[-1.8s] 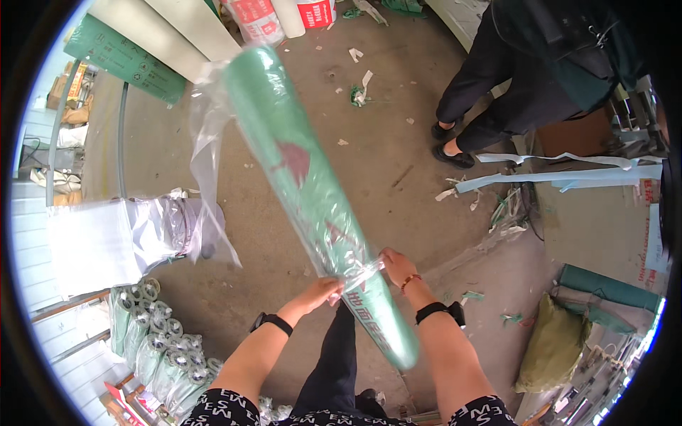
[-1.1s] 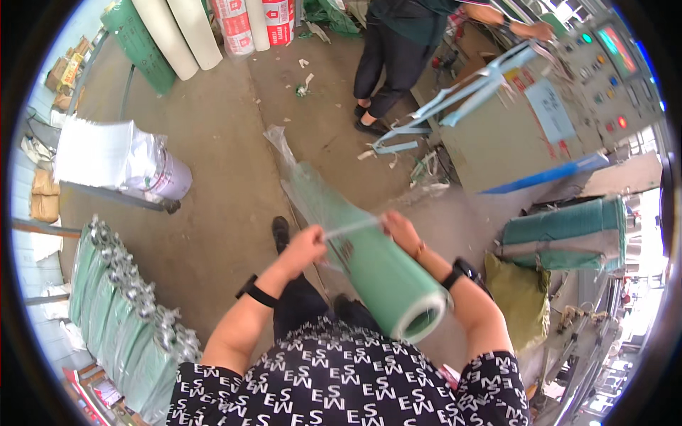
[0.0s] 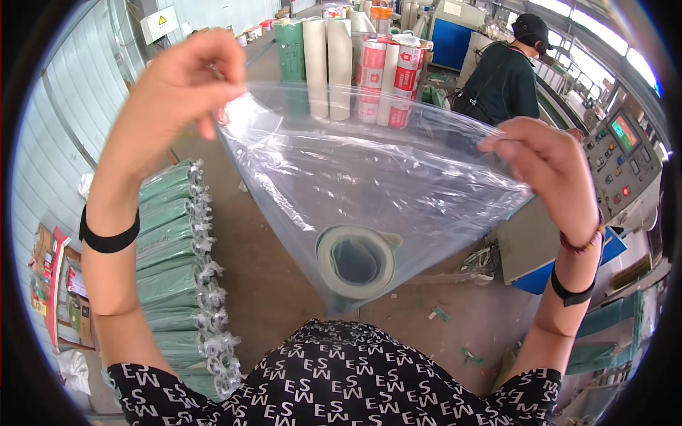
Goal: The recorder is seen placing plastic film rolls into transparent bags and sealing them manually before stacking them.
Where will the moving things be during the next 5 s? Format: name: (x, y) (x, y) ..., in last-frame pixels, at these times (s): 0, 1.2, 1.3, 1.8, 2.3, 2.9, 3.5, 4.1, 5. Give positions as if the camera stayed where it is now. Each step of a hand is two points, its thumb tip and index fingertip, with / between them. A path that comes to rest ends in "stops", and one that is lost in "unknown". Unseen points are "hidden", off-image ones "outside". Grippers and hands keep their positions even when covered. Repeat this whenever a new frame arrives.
green film roll: (354, 266) (353, 295) (367, 290) (337, 248) (386, 271) (374, 299) (371, 302) (375, 297) (364, 289)
clear plastic bag: (357, 181) (370, 229) (378, 226) (338, 248) (377, 272) (380, 284) (377, 283) (380, 282) (370, 280)
left hand: (230, 88)/(226, 87) (255, 236)/(295, 192) (276, 220)/(319, 261) (315, 208)/(335, 217) (363, 247)/(378, 242) (369, 274)/(379, 263) (373, 276)/(393, 247) (382, 266)/(404, 241) (376, 248)/(379, 236)
right hand: (506, 154)/(496, 152) (349, 218)/(342, 239) (361, 190)/(350, 213) (360, 295)/(358, 282) (366, 297)/(355, 281) (388, 244)/(400, 226) (394, 264)/(394, 255) (393, 273)/(401, 257) (383, 279)/(377, 248)

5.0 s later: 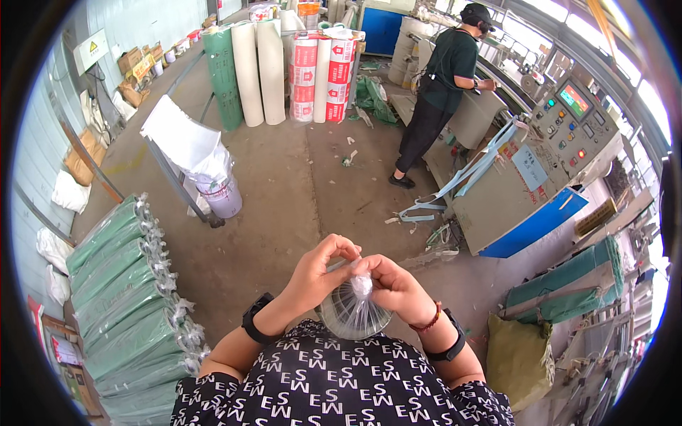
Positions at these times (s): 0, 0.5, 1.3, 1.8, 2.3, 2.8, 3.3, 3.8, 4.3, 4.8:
green film roll: (354, 311) (313, 317) (191, 296) (215, 336) (255, 326) (304, 326) (272, 325) (170, 424) hidden outside
clear plastic bag: (357, 301) (313, 305) (207, 305) (225, 335) (259, 314) (305, 312) (270, 321) (168, 421) hidden outside
left hand: (354, 268)/(354, 254) (350, 296)/(358, 278) (317, 310)/(316, 306) (291, 313)/(281, 309) (240, 303)/(242, 273) (297, 337)/(313, 322) (239, 355)/(234, 312) (188, 413)/(185, 397) outside outside
right hand: (370, 297)/(356, 269) (350, 288)/(346, 273) (328, 342)/(360, 322) (309, 341)/(321, 314) (296, 264)/(295, 245) (294, 273)/(292, 270) (370, 203)/(359, 191) (310, 331)/(319, 327) outside outside

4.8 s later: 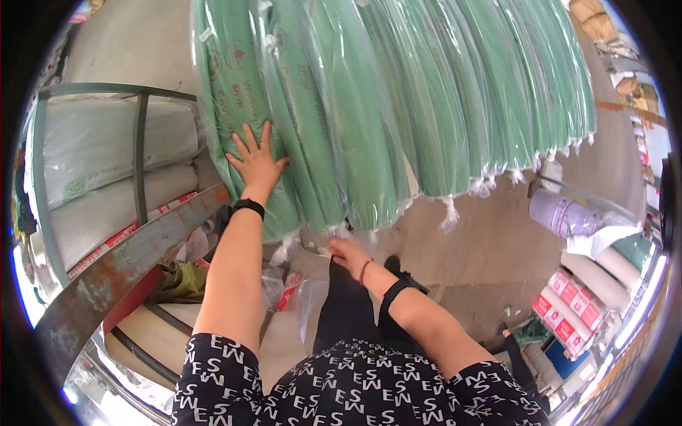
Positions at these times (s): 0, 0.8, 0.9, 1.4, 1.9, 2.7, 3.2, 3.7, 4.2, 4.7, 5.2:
green film roll: (240, 106) (295, 124) (282, 125) (309, 139) (309, 139) hidden hidden hidden hidden hidden hidden
clear plastic bag: (240, 106) (295, 124) (282, 125) (309, 139) (309, 139) hidden hidden hidden hidden hidden hidden
clear plastic bag: hidden hidden hidden hidden hidden hidden (612, 224) (612, 224) (609, 310) (559, 378) (521, 394)
left hand: (283, 161)/(267, 124) (310, 180)/(310, 141) (302, 179)/(300, 140) (294, 168)/(292, 137) (376, 312)/(375, 301) (546, 291)/(541, 287) (582, 249)/(588, 245) (598, 242)/(596, 238) (616, 314)/(612, 314) (569, 376)/(566, 375) (518, 394)/(518, 391)
right hand: (331, 241)/(329, 240) (341, 249)/(343, 243) (358, 235)/(358, 226) (348, 221)/(355, 216) (425, 319)/(422, 319) (407, 336)/(406, 333) (526, 308)/(523, 302) (489, 321)/(482, 318) (574, 326)/(573, 312) (545, 393)/(548, 386) (517, 396)/(517, 391)

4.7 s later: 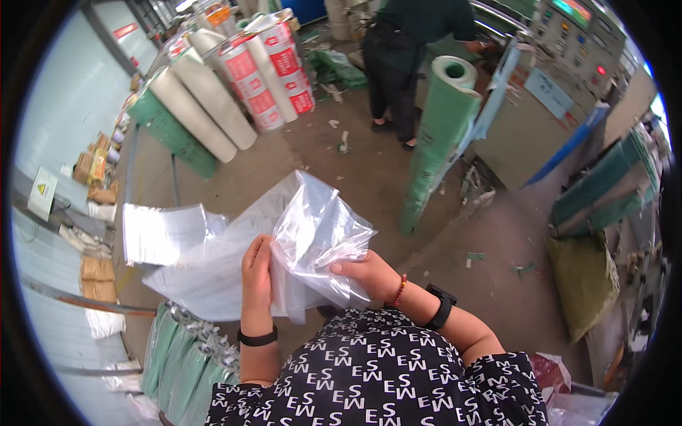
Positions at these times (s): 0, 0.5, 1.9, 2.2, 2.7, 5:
green film roll: (439, 133) (439, 133) (439, 133) (439, 133) (439, 133) (463, 172)
clear plastic bag: (293, 250) (387, 299) (384, 80) (413, 54) (462, 82) (410, 140)
left hand: (266, 240)/(274, 239) (392, 284)/(389, 276) (297, 81)/(305, 88) (403, 53)/(408, 51) (439, 111)/(444, 113) (432, 149)/(436, 156)
right hand: (337, 263)/(324, 264) (396, 281)/(391, 282) (448, 57)/(434, 55) (454, 49)/(454, 43) (503, 115)/(501, 119) (470, 150)/(464, 154)

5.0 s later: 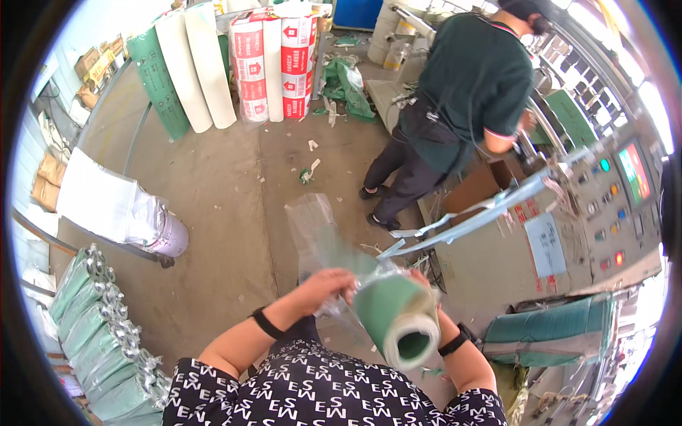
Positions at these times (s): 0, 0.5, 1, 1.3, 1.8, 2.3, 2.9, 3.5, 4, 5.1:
green film roll: (384, 304) outside outside outside outside outside outside (322, 413) outside (340, 408)
clear plastic bag: (330, 256) outside outside (302, 392) outside outside (287, 419) (323, 415) outside (343, 411)
right hand: (411, 276)/(402, 276) (569, 395)/(551, 394) outside/(579, 388) outside/(389, 377) outside (263, 420)/(248, 377) outside outside outside (368, 425)/(363, 420)

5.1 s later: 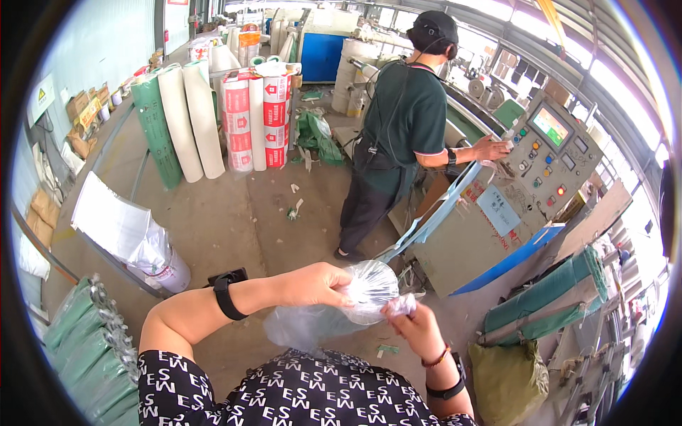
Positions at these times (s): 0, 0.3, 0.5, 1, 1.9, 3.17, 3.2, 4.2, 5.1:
green film roll: (364, 296) (369, 320) (371, 321) (376, 335) (366, 347) (361, 339) (360, 338) (368, 338) (370, 338)
clear plastic bag: (368, 293) (370, 305) (370, 306) (376, 322) (373, 329) (360, 329) (359, 329) (368, 325) (377, 320)
left hand: (352, 301)/(342, 300) (344, 308)/(354, 300) (350, 307)/(357, 300) (363, 320)/(369, 309) (372, 327)/(377, 313) (356, 316)/(358, 298) (355, 315)/(356, 298) (356, 308)/(359, 292) (371, 319)/(377, 306)
right hand: (390, 314)/(384, 313) (375, 290)/(384, 271) (375, 287)/(387, 267) (382, 306)/(393, 302) (382, 326)/(385, 312) (369, 318)/(373, 304) (369, 317)/(372, 304) (375, 321)/(374, 299) (392, 298)/(389, 293)

